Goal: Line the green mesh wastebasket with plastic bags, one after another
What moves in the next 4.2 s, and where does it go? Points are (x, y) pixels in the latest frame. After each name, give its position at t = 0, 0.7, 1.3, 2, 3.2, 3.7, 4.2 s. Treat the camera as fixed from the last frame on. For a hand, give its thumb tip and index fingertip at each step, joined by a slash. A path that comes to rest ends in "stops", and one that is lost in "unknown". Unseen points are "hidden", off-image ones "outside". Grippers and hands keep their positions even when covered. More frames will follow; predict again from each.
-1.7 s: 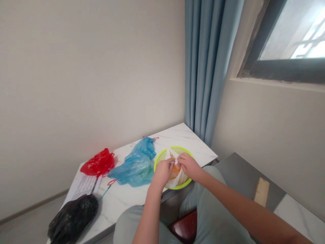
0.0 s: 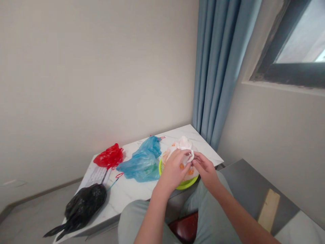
white plastic bag with orange print: (181, 159) (125, 174) (113, 191) stops
black plastic bag: (85, 206) (85, 206) (85, 206) (77, 198) (150, 166) (198, 196) (205, 178)
left hand: (191, 163)/(192, 153) (101, 165)/(100, 158) (96, 187)/(98, 183) (97, 186)/(95, 185) (140, 177)/(139, 174) unknown
right hand: (192, 161)/(189, 154) (216, 188)/(212, 183) (212, 197)/(210, 184) (213, 196)/(211, 185) (202, 178)/(194, 179) (200, 192)/(197, 193) (212, 177)/(214, 174)

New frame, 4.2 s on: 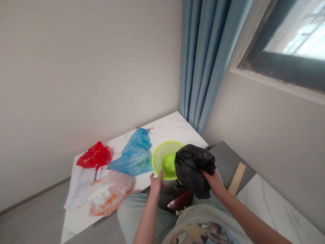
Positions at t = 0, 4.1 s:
black plastic bag: (194, 169) (187, 163)
green mesh wastebasket: (169, 161) (168, 151)
left hand: (164, 171)/(157, 171) (184, 175)/(184, 161)
right hand: (200, 168)/(201, 164) (198, 168)/(192, 155)

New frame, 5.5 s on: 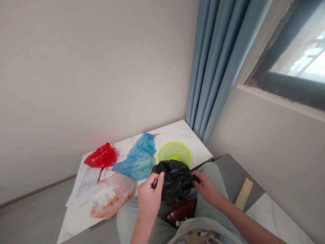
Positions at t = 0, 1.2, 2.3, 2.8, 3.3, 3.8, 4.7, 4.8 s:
black plastic bag: (174, 180) (176, 177) (186, 182) (172, 145) (173, 163) (174, 159) (172, 153) (172, 154)
left hand: (161, 175)/(159, 186) (146, 177)/(142, 173) (150, 182)/(154, 172) (149, 143)/(149, 143) (169, 157)/(168, 161) (159, 151)/(160, 149) (156, 152)/(157, 154) (155, 151)/(155, 151)
right hand: (194, 181)/(190, 180) (219, 168)/(219, 170) (214, 154)/(209, 147) (190, 130)/(184, 130) (177, 160)/(174, 161) (180, 142)/(179, 143) (184, 145)/(184, 146) (187, 142)/(186, 142)

